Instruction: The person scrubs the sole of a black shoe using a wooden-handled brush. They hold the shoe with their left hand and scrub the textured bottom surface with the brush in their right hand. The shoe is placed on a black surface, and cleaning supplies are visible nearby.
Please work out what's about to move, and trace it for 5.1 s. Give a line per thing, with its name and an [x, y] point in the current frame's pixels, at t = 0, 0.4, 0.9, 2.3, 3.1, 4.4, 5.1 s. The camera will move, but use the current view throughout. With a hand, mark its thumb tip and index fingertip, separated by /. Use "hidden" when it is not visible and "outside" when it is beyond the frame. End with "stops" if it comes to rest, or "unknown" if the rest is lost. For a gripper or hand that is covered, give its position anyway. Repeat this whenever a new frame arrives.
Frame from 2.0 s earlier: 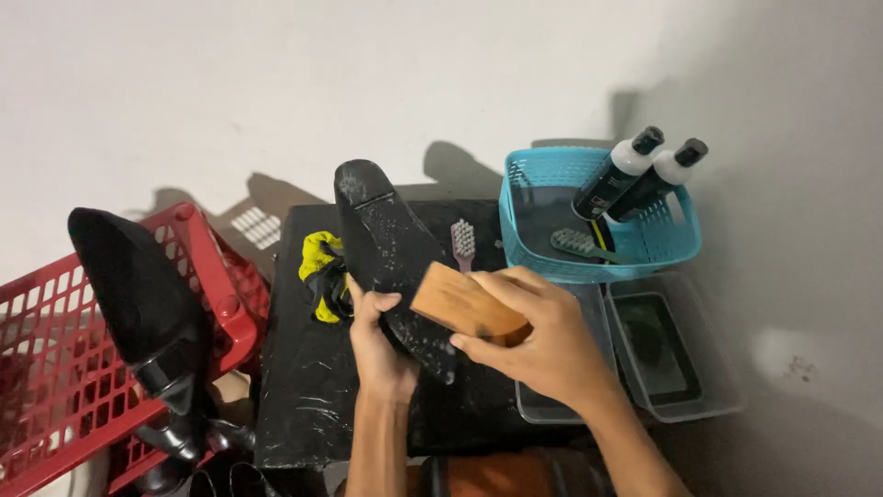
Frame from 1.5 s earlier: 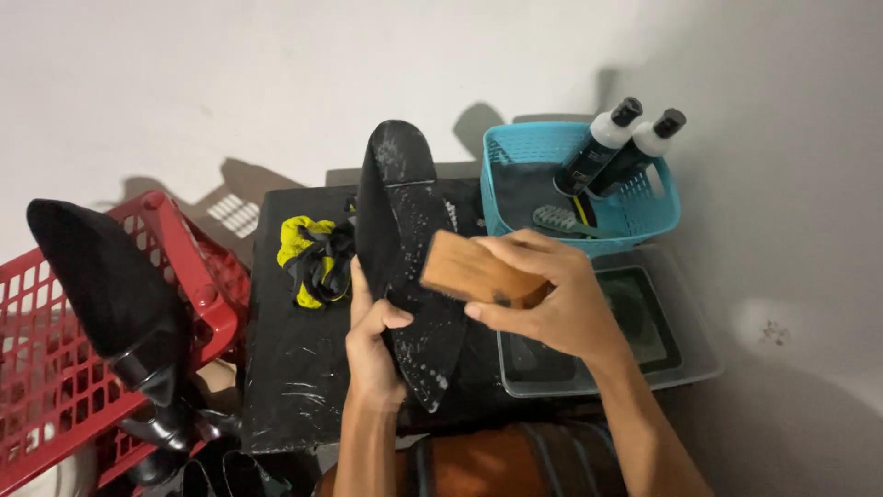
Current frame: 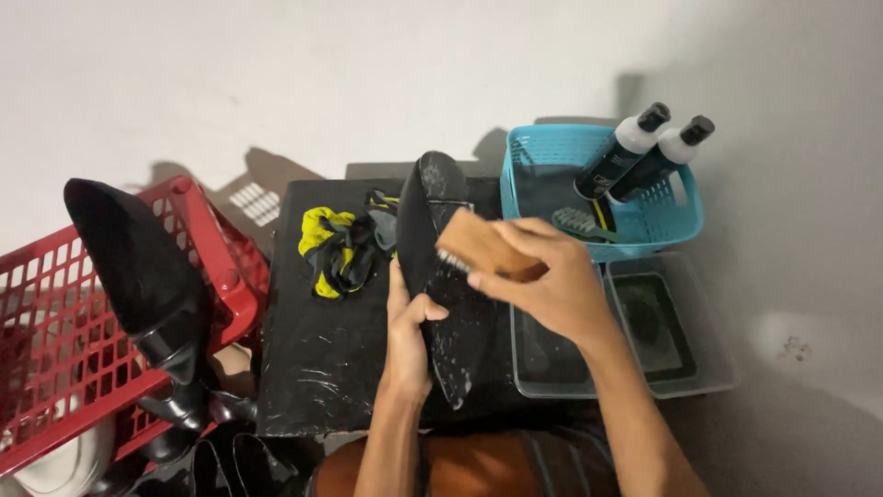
black pointed shoe: [437, 273] [440, 281] [437, 274] [462, 297] [451, 283] [392, 245] [412, 244]
wooden scrub brush: [490, 250] [489, 250] [490, 244] [500, 201] [512, 198] [441, 342] [453, 315]
left hand: [446, 315]/[406, 250] [448, 308]/[417, 246] [449, 308]/[407, 247] [444, 333]/[424, 258] [426, 326]/[423, 239] [386, 256]/[347, 237] [400, 252]/[371, 235]
right hand: [473, 287]/[489, 226] [477, 284]/[484, 234] [476, 273]/[494, 223] [500, 231]/[509, 189] [509, 227]/[517, 182] [459, 373]/[418, 308] [464, 355]/[439, 282]

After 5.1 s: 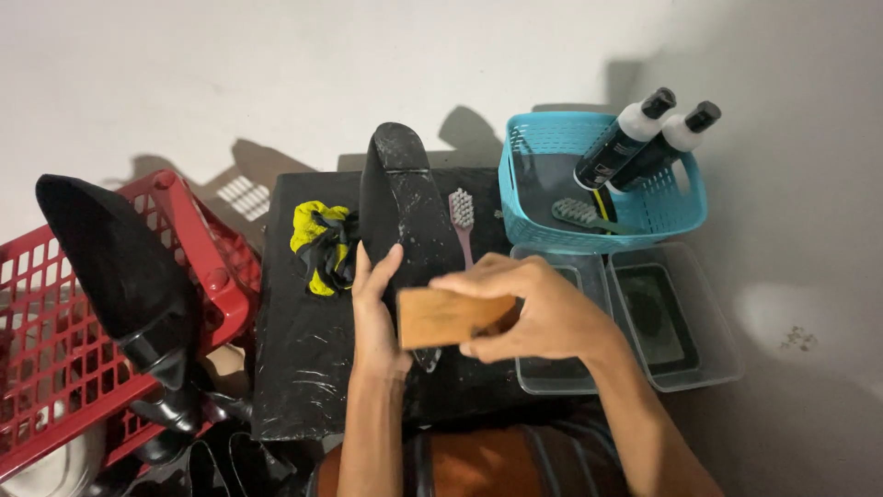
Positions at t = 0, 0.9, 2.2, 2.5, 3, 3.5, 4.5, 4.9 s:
black pointed shoe: [408, 242] [418, 245] [405, 256] [392, 259] [404, 261] [404, 250] stops
wooden scrub brush: [454, 316] [461, 314] [468, 266] [456, 281] [464, 277] [464, 264] stops
left hand: [396, 251]/[365, 233] [408, 236]/[377, 219] [393, 250]/[368, 227] [379, 252]/[357, 228] [396, 255]/[368, 229] [401, 247]/[367, 227] [398, 247]/[367, 228] [409, 242]/[370, 226]
right hand: [466, 358]/[438, 282] [469, 359]/[441, 286] [454, 306]/[461, 238] [447, 323]/[447, 252] [456, 319]/[456, 249] [453, 305]/[456, 232] [457, 296]/[461, 228] [458, 301]/[467, 234]

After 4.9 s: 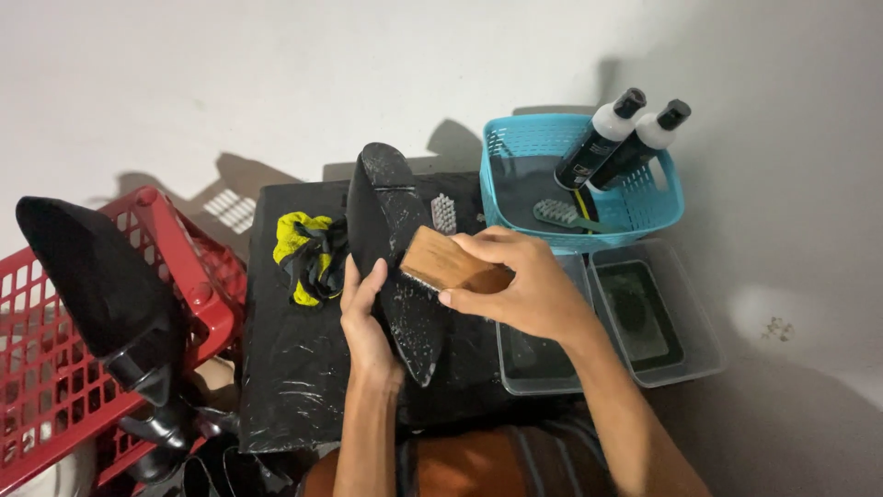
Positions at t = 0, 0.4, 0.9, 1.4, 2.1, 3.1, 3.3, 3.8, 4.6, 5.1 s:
black pointed shoe: [395, 260] [402, 256] [402, 257] [405, 253] [413, 261] [403, 249] [405, 250] [385, 250] [374, 249] [372, 256]
wooden scrub brush: [455, 266] [458, 260] [454, 273] [452, 287] [465, 286] [463, 260] [457, 311] [448, 290] [608, 279] [654, 305]
left hand: [392, 248]/[356, 233] [397, 258]/[369, 230] [400, 266]/[373, 239] [394, 275]/[373, 246] [399, 257]/[378, 234] [407, 281]/[372, 233] [398, 281]/[366, 231] [387, 275]/[350, 234] [370, 307]/[341, 234] [373, 313]/[340, 248]
right hand: [445, 305]/[452, 238] [445, 288]/[459, 232] [444, 309]/[453, 250] [442, 327]/[447, 263] [454, 319]/[456, 254] [453, 301]/[462, 234] [457, 356]/[441, 280] [457, 337]/[437, 256] [607, 307]/[617, 245] [644, 316]/[669, 298]

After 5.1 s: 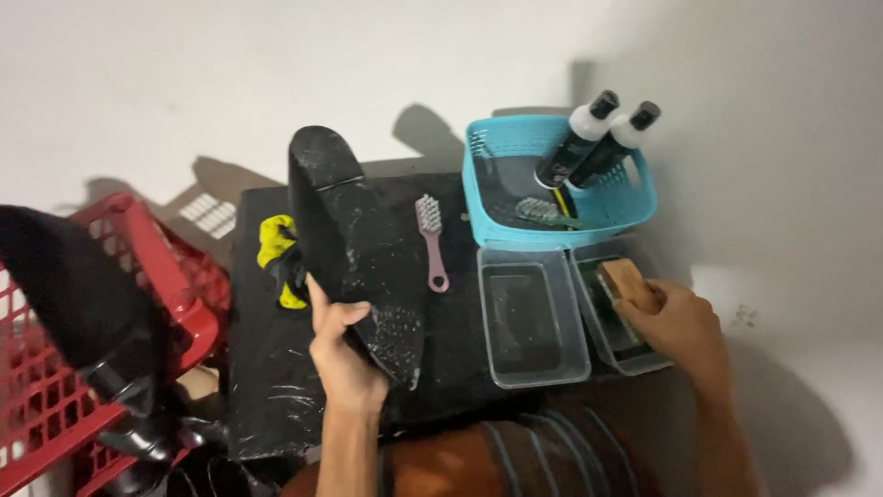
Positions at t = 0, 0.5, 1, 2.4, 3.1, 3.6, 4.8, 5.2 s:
black pointed shoe: [357, 253] [361, 263] [367, 267] [369, 283] [368, 275] [361, 262] [379, 269] [389, 270]
wooden scrub brush: [628, 294] [637, 291] [664, 288] [409, 254] [412, 241] [424, 272] [414, 266] [414, 260]
left hand: [361, 308]/[325, 246] [357, 317]/[317, 261] [362, 301]/[337, 243] [362, 318]/[337, 247] [364, 311]/[336, 245] [358, 306]/[325, 231] [374, 302]/[362, 256] [381, 296]/[382, 260]
right hand: [619, 304]/[641, 287] [622, 302]/[657, 287] [660, 288]/[671, 277] [414, 296]/[409, 219] [425, 287]/[425, 221] [444, 314]/[429, 242] [410, 303]/[422, 241] [407, 295]/[424, 237]

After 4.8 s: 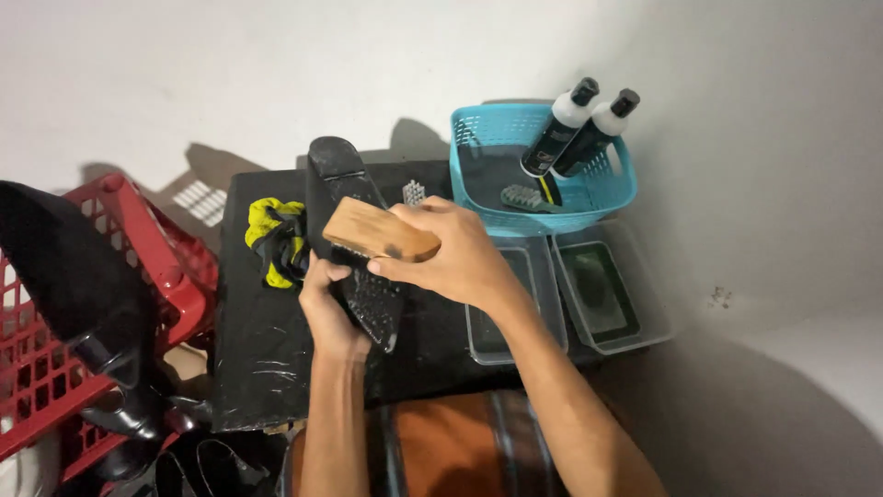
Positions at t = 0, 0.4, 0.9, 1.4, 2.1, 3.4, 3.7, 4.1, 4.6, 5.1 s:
black pointed shoe: [352, 242] [364, 245] [369, 246] [371, 241] [378, 243] [362, 251] [353, 241] [341, 216] [352, 221] [354, 228]
wooden scrub brush: [381, 233] [382, 228] [389, 225] [404, 224] [402, 237] [404, 237] [398, 236] [408, 246] [419, 241] [415, 225]
left hand: [346, 273]/[336, 230] [354, 270]/[357, 236] [365, 274]/[365, 238] [376, 282]/[373, 239] [392, 268]/[358, 227] [382, 299]/[346, 239] [366, 292]/[338, 229] [359, 286]/[329, 210] [354, 281]/[320, 200] [358, 229]/[353, 212]
right hand: [376, 268]/[390, 211] [374, 261]/[392, 207] [377, 254]/[397, 203] [393, 250]/[411, 200] [393, 260]/[406, 210] [397, 267]/[412, 214] [396, 267]/[402, 216] [406, 277]/[406, 214] [406, 268]/[412, 209] [406, 250]/[416, 201]

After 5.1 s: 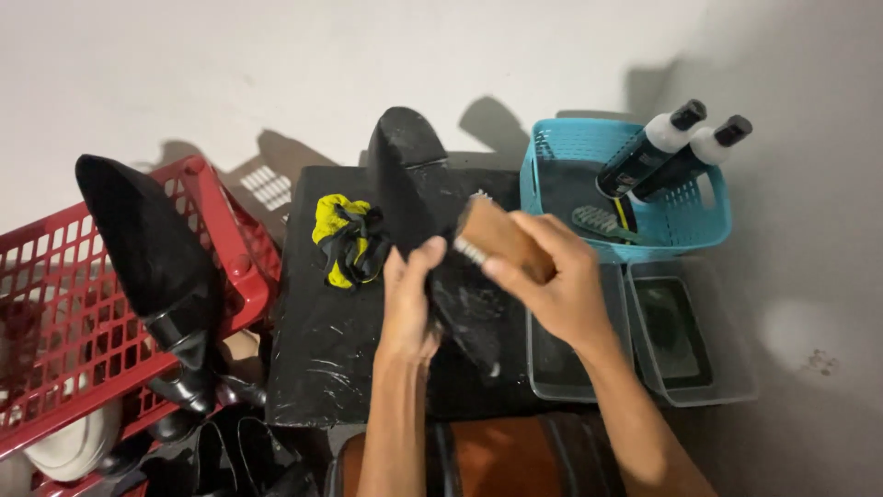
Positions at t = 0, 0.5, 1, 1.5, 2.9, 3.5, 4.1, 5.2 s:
black pointed shoe: [435, 235] [427, 233] [421, 227] [420, 214] [447, 235] stops
wooden scrub brush: [502, 242] [498, 237] [480, 259] [484, 237] [492, 230] [490, 232] [492, 241] [499, 251]
left hand: [441, 238]/[433, 218] [405, 209]/[376, 215] [393, 216]/[365, 221] [413, 216]/[370, 219] [481, 245]/[473, 242] [499, 267]/[481, 239] [483, 285]/[465, 245] [455, 290]/[438, 251]
right hand: [489, 266]/[506, 216] [478, 265]/[502, 212] [462, 291]/[477, 231] [468, 258]/[493, 207] [484, 244]/[502, 199] [488, 245]/[499, 199] [489, 257]/[500, 212] [503, 259]/[505, 223]

